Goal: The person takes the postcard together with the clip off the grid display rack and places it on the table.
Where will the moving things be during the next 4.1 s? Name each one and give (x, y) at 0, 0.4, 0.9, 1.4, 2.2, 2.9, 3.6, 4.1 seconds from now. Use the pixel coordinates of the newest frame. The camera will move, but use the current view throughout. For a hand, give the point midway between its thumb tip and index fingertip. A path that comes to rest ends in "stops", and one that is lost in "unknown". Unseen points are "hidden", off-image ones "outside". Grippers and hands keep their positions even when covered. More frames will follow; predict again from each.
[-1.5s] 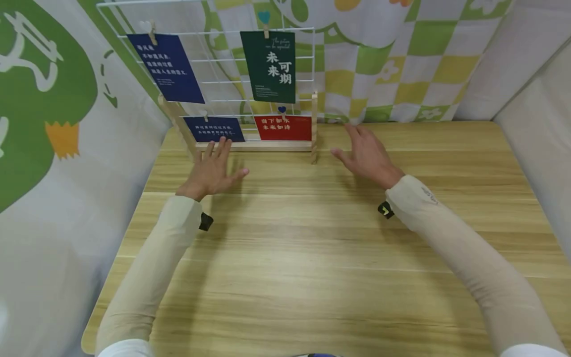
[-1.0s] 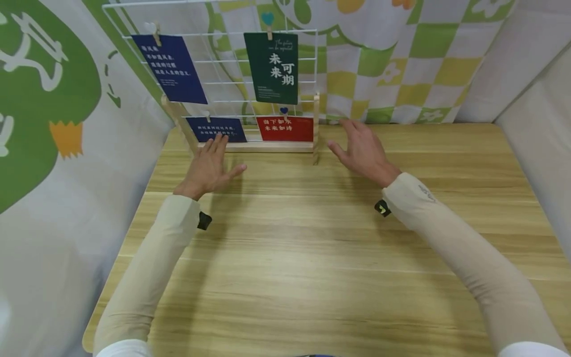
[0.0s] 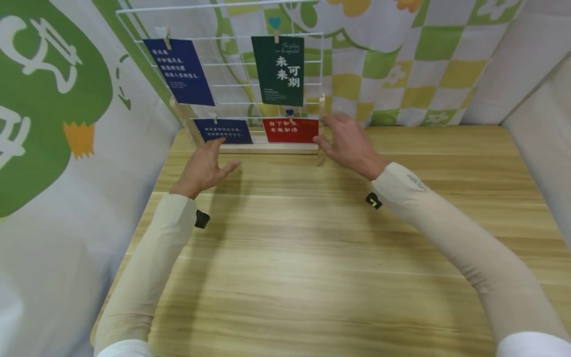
left hand: (225, 150) (220, 149) (212, 145) (200, 134) (181, 116) (166, 101) (164, 90) (166, 88)
right hand: (309, 131) (300, 129) (282, 121) (258, 112) (209, 82) (176, 51) (163, 49) (158, 48)

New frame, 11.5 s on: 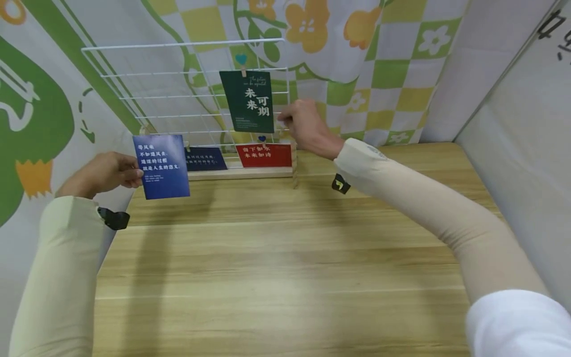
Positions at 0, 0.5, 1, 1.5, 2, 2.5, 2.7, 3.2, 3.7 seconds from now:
blue portrait postcard: (161, 167) (164, 178) (164, 188) (166, 201) (166, 209) (166, 218) (164, 223) (161, 228) (157, 229)
white heart wooden clip: (282, 124) (308, 132) (333, 141) (353, 155) (362, 165) (366, 172) (367, 173) stops
left hand: (140, 175) (142, 187) (142, 196) (143, 208) (144, 216) (141, 224) (140, 228) (136, 233) (131, 234)
right hand: (277, 122) (302, 129) (325, 136) (345, 150) (353, 159) (358, 165) stops

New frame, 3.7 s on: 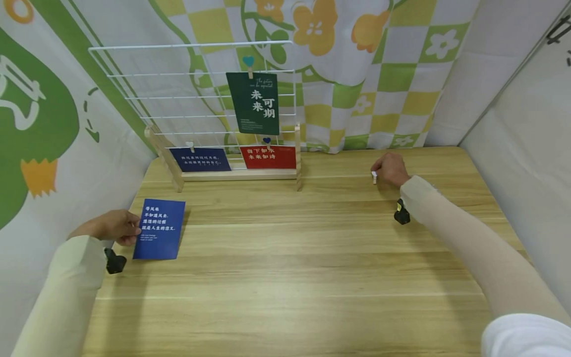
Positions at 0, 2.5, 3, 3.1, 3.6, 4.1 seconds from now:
blue portrait postcard: (160, 229) (156, 234) (155, 236) (155, 236) (158, 244) (158, 244)
left hand: (135, 234) (133, 241) (133, 241) (133, 241) (132, 238) (143, 221)
right hand: (366, 170) (368, 171) (370, 171) (370, 170) (371, 163) (363, 151)

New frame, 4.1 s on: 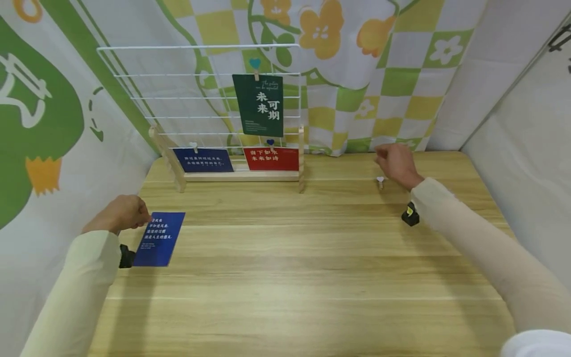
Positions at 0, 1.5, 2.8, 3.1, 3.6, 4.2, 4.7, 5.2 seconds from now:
left hand: (145, 221) (185, 168) (215, 143) (220, 139) (229, 134) (232, 132) (233, 133) (236, 131)
right hand: (366, 154) (341, 120) (310, 89) (302, 88) (291, 85) (270, 81) (252, 70) (246, 68)

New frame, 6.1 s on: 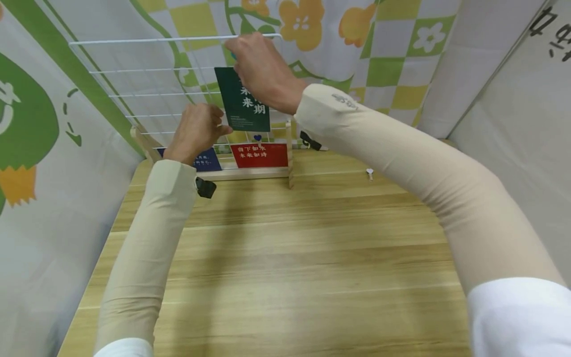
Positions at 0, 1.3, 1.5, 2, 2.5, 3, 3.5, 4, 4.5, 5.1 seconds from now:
dark green postcard: (244, 100) (244, 99) (244, 99) (244, 99) (242, 100) (239, 103) (236, 107) (233, 114) (231, 122) (230, 138)
teal heart wooden clip: hidden hidden hidden hidden hidden hidden hidden hidden (248, 65) (273, 85)
left hand: (223, 125) (221, 111) (220, 111) (219, 111) (218, 113) (214, 117) (210, 120) (206, 128) (205, 137) (205, 150)
right hand: (230, 63) (225, 60) (225, 59) (227, 54) (222, 57) (224, 51) (232, 53) (237, 60) (246, 66) (274, 92)

